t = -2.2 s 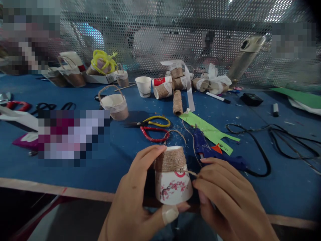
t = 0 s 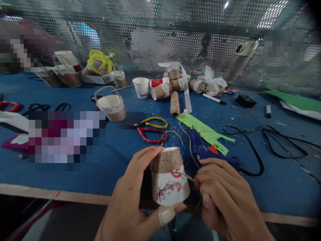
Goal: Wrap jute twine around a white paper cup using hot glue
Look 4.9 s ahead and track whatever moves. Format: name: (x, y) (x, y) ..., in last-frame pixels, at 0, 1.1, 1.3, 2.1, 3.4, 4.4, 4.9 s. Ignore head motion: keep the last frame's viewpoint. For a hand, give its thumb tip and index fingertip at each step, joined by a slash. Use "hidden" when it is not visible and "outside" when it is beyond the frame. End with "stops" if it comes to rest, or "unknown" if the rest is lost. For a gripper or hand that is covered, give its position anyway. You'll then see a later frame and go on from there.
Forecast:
right hand: (206, 189)/(201, 204) (201, 187)/(191, 192) (205, 189)/(199, 202) (209, 193)/(206, 208) (208, 187)/(204, 203) (209, 186)/(198, 200) (216, 187)/(207, 207)

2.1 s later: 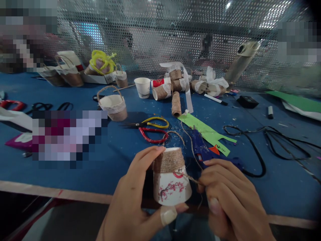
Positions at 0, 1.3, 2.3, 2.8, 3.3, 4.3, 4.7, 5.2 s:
left hand: (182, 202)/(163, 151) (181, 204)/(163, 151) (179, 202)/(164, 152) (179, 204)/(163, 152) (181, 206)/(162, 152) (180, 207)/(164, 153) (181, 206)/(163, 154) (180, 210)/(162, 155)
right hand: (211, 193)/(208, 209) (210, 188)/(205, 203) (211, 187)/(199, 201) (218, 188)/(208, 207) (219, 187)/(206, 205) (208, 181)/(198, 195) stops

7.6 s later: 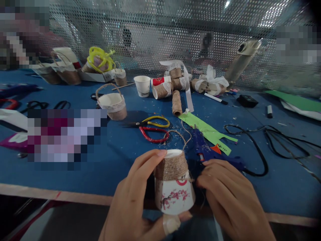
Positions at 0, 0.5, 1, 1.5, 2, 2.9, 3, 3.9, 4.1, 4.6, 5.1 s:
left hand: (181, 209)/(162, 155) (181, 209)/(162, 155) (180, 207)/(163, 154) (181, 205)/(162, 153) (182, 209)/(164, 154) (186, 220)/(165, 161) (185, 218)/(164, 158) (179, 208)/(160, 156) (182, 209)/(162, 156) (177, 201)/(158, 154) (178, 201)/(158, 153)

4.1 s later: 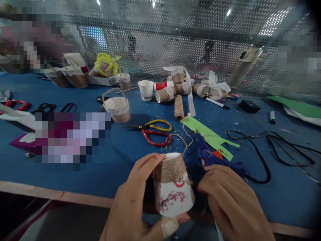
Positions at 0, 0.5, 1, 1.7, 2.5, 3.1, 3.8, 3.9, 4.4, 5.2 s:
left hand: (183, 214)/(164, 160) (179, 206)/(160, 158) (180, 205)/(160, 157) (181, 205)/(161, 157) (182, 205)/(162, 156) (179, 206)/(161, 157) (183, 208)/(163, 157) (182, 209)/(162, 158) (184, 213)/(163, 161) (184, 214)/(162, 161)
right hand: (212, 187)/(199, 196) (211, 185)/(198, 194) (212, 186)/(198, 195) (215, 183)/(200, 188) (214, 183)/(206, 190) (213, 181)/(205, 193) stops

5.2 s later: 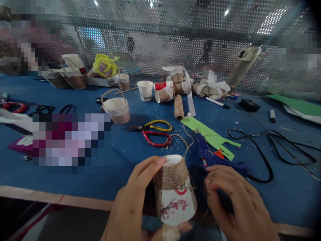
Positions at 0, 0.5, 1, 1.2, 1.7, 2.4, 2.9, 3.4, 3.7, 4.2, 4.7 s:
left hand: (186, 216)/(163, 162) (186, 215)/(162, 162) (187, 217)/(163, 161) (185, 215)/(162, 162) (188, 222)/(165, 162) (184, 217)/(160, 162) (186, 223)/(165, 163) (187, 219)/(163, 162) (186, 220)/(163, 162) (189, 226)/(166, 164) (188, 226)/(165, 164)

